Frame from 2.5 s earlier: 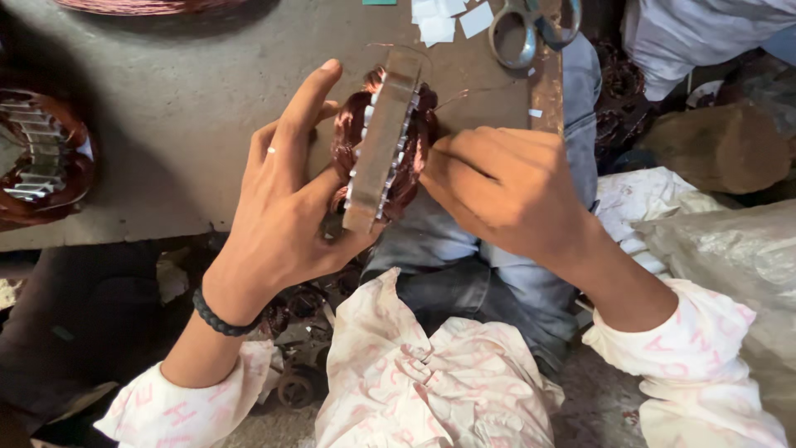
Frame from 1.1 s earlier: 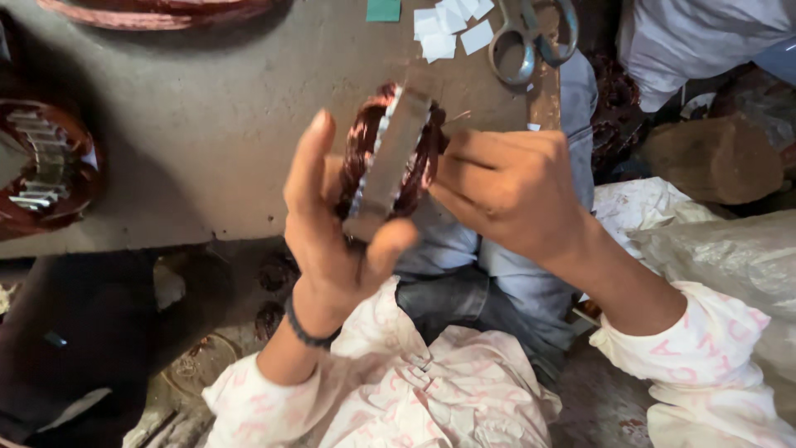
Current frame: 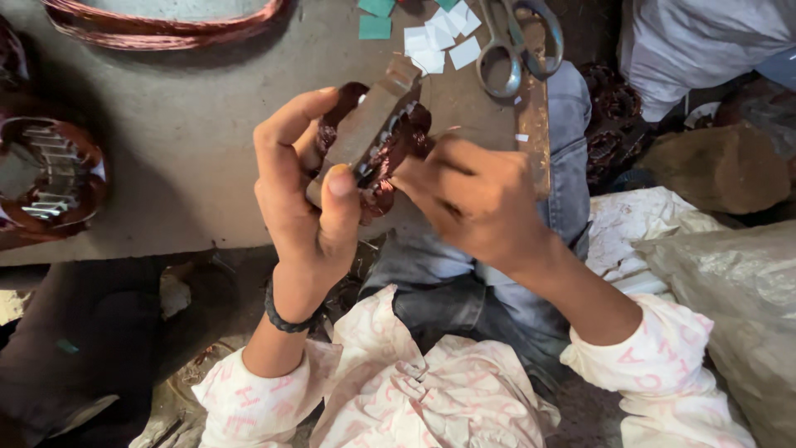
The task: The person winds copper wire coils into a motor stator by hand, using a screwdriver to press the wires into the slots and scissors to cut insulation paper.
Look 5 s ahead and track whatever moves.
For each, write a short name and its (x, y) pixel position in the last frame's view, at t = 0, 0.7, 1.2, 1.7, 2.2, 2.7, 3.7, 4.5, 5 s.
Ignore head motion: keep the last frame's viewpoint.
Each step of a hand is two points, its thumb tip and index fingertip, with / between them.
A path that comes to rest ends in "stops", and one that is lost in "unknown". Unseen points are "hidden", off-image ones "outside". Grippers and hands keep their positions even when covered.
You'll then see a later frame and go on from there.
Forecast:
steel motor stator with copper windings: (371, 137) (392, 135) (407, 142) (353, 126) (377, 153) (394, 162) (346, 154) (354, 145) (342, 148)
left hand: (342, 166)/(319, 102) (406, 79)/(377, 31) (419, 110)/(397, 78) (324, 11)/(346, 50) (381, 89)/(380, 88) (406, 123)/(398, 115) (311, 71)/(351, 41) (319, 69)/(359, 53) (298, 69)/(339, 46)
right hand: (402, 180)/(400, 163) (406, 213)/(384, 190) (392, 221)/(379, 203) (381, 193)/(372, 169) (437, 205)/(385, 201) (426, 214)/(404, 205) (380, 214)/(367, 187) (382, 205)/(360, 186) (386, 204)/(353, 188)

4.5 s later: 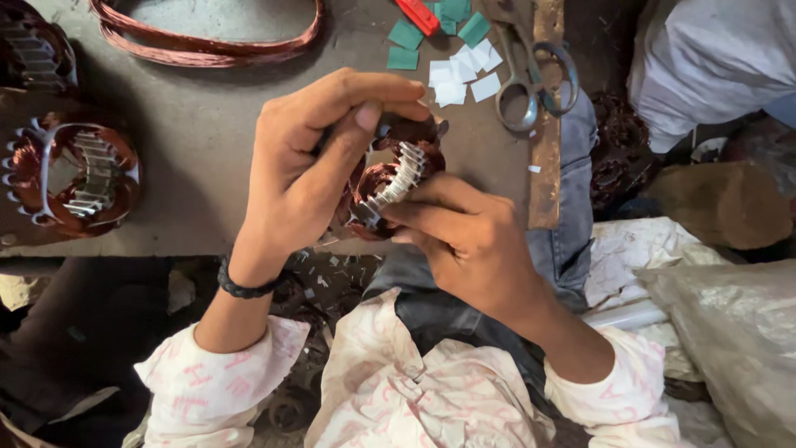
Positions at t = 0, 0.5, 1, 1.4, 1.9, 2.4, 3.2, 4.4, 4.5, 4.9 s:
steel motor stator with copper windings: (391, 172) (379, 174) (387, 175) (393, 194) (391, 187) (396, 178) (370, 154) (371, 152) (376, 145) (384, 158)
red-handled screwdriver: (415, 12) (415, 12) (415, 12) (415, 12) (415, 12) (415, 12) (415, 12) (387, 9) (413, 41) (562, 219)
left hand: (370, 106)/(406, 94) (350, 104)/(388, 86) (363, 114)/(400, 89) (387, 144)/(425, 112) (375, 125)/(407, 94) (406, 283)/(369, 221) (421, 249)/(363, 211) (381, 168)/(262, 46) (398, 161)/(280, 20) (420, 152)/(374, 41)
right hand: (409, 226)/(390, 208) (411, 225)/(383, 209) (420, 230)/(391, 212) (488, 155)/(471, 89) (392, 262)/(416, 224) (402, 272)/(417, 217) (391, 239)/(416, 192) (395, 7)/(409, 9) (435, 6)/(449, 18) (551, 222)/(546, 190)

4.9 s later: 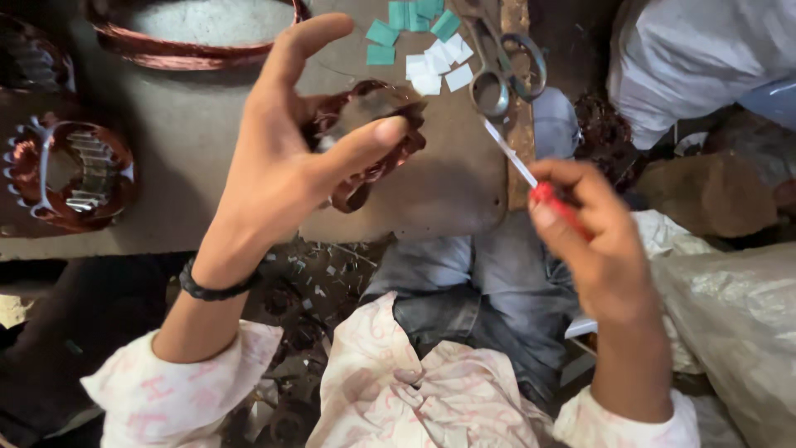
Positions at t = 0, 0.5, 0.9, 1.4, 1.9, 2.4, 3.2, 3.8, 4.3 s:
steel motor stator with copper windings: (367, 139) (363, 149) (354, 155) (351, 153) (353, 153) (337, 140) (407, 121) (407, 137) (378, 118)
red-handled screwdriver: (544, 195) (433, 239) (424, 245) (419, 242) (418, 236) (438, 230) (471, 219) (434, 201) hidden
left hand: (400, 131)/(353, 26) (382, 148)/(332, 69) (372, 161)/(307, 68) (361, 170)/(309, 77) (359, 170)/(310, 74) (305, 109)/(315, 63) (466, 80)/(442, 55) (467, 91)/(451, 91) (371, 22)/(396, 58)
right hand: (535, 202)/(530, 171) (425, 242)/(417, 218) (431, 245)/(422, 219) (425, 248)/(417, 225) (423, 244)/(416, 225) (369, 195)/(374, 181) (461, 208)/(472, 198) (438, 210)/(445, 201) (408, 170)/(413, 165)

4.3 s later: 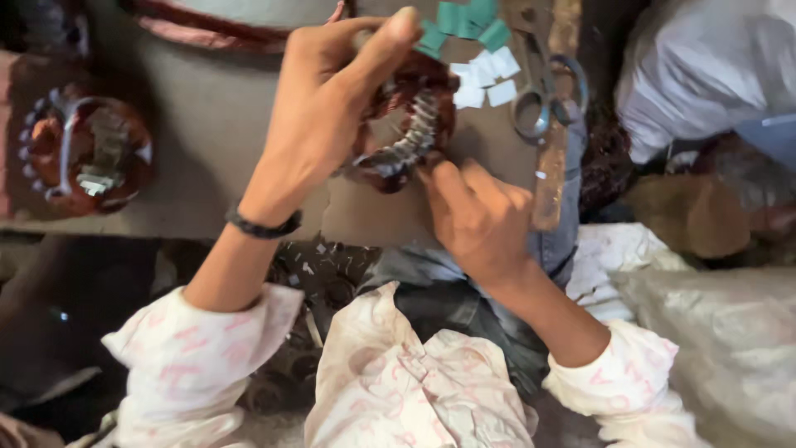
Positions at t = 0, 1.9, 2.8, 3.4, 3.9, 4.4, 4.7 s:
steel motor stator with copper windings: (400, 122) (405, 145) (405, 145) (405, 145) (406, 148) (405, 171) (406, 170)
oval copper wire coil: hidden hidden (427, 341) (518, 293) (583, 262) (489, 196) (462, 176)
right hand: (425, 175)/(431, 170) (594, 223)/(591, 213) (511, 400)/(470, 348) (513, 276)/(584, 241) (572, 278)/(634, 241) (477, 219)/(537, 180) (445, 217)/(506, 148)

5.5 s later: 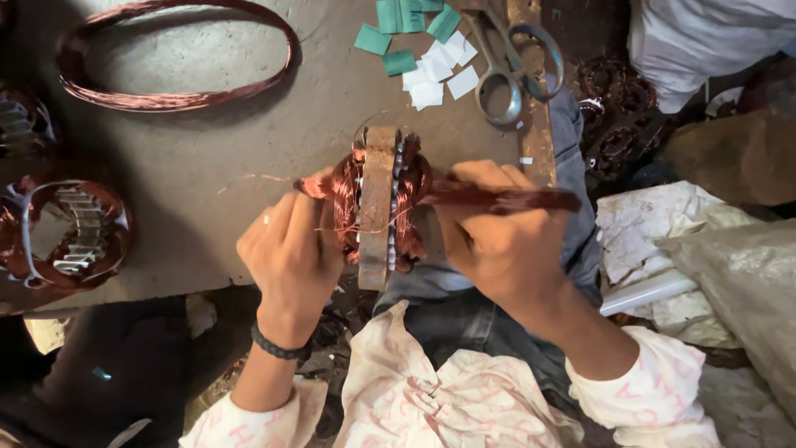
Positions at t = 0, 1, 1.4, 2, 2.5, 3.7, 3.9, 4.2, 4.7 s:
steel motor stator with copper windings: (378, 207) (377, 212) (381, 218) (376, 209) (361, 187) (350, 157) (348, 155) (353, 168) (351, 172)
oval copper wire coil: (466, 197) (469, 197) (475, 197) (468, 211) (457, 211) (459, 165) (460, 162) (457, 184) (453, 162)
small white insulation paper piece: hidden hidden hidden hidden hidden (473, 249) (473, 253) (421, 252) (395, 187)
left hand: (324, 211)/(322, 202) (343, 213)/(330, 221) (347, 214)/(332, 218) (346, 248)/(348, 219) (392, 275)/(369, 204) (376, 251)/(356, 212) (373, 251)/(355, 213) (383, 266)/(360, 211) (382, 273)/(366, 220)
right hand: (446, 204)/(445, 198) (428, 206)/(436, 196) (438, 201)/(442, 193) (444, 221)/(435, 207) (522, 117)/(514, 89) (502, 253)/(480, 237) (501, 257)/(481, 242) (457, 252)/(445, 240) (408, 192)/(409, 175)

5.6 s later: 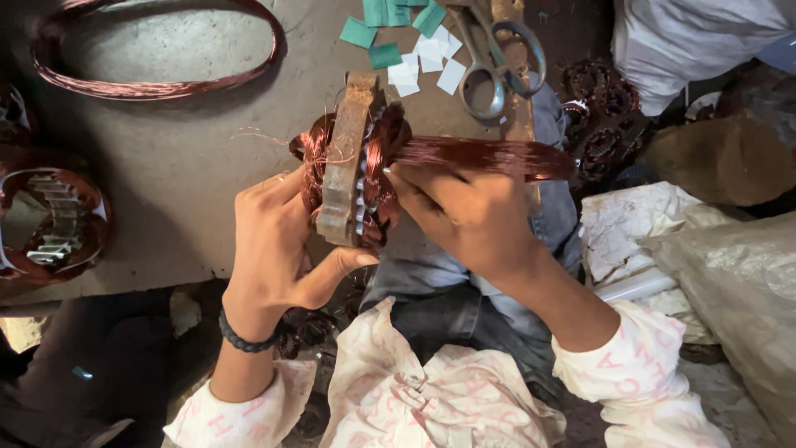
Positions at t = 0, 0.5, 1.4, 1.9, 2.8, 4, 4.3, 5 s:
steel motor stator with copper windings: (351, 161) (346, 164) (359, 180) (358, 185) (344, 192) (348, 177) (355, 191) (352, 193)
oval copper wire coil: (450, 154) (452, 156) (455, 178) (447, 177) (449, 152) (414, 168) (413, 219) (404, 212)
left hand: (384, 263)/(360, 200) (378, 261)/(361, 200) (392, 273)/(370, 199) (387, 273)/(369, 187) (370, 268)/(364, 216) (344, 194)/(282, 120) (283, 188)/(274, 154) (305, 226)/(312, 214)
right hand: (400, 186)/(401, 168) (405, 190)/(402, 170) (409, 206)/(403, 188) (412, 200)/(407, 181) (411, 180)/(404, 167) (436, 180)/(433, 159) (437, 198)/(426, 181) (405, 211)/(396, 200)

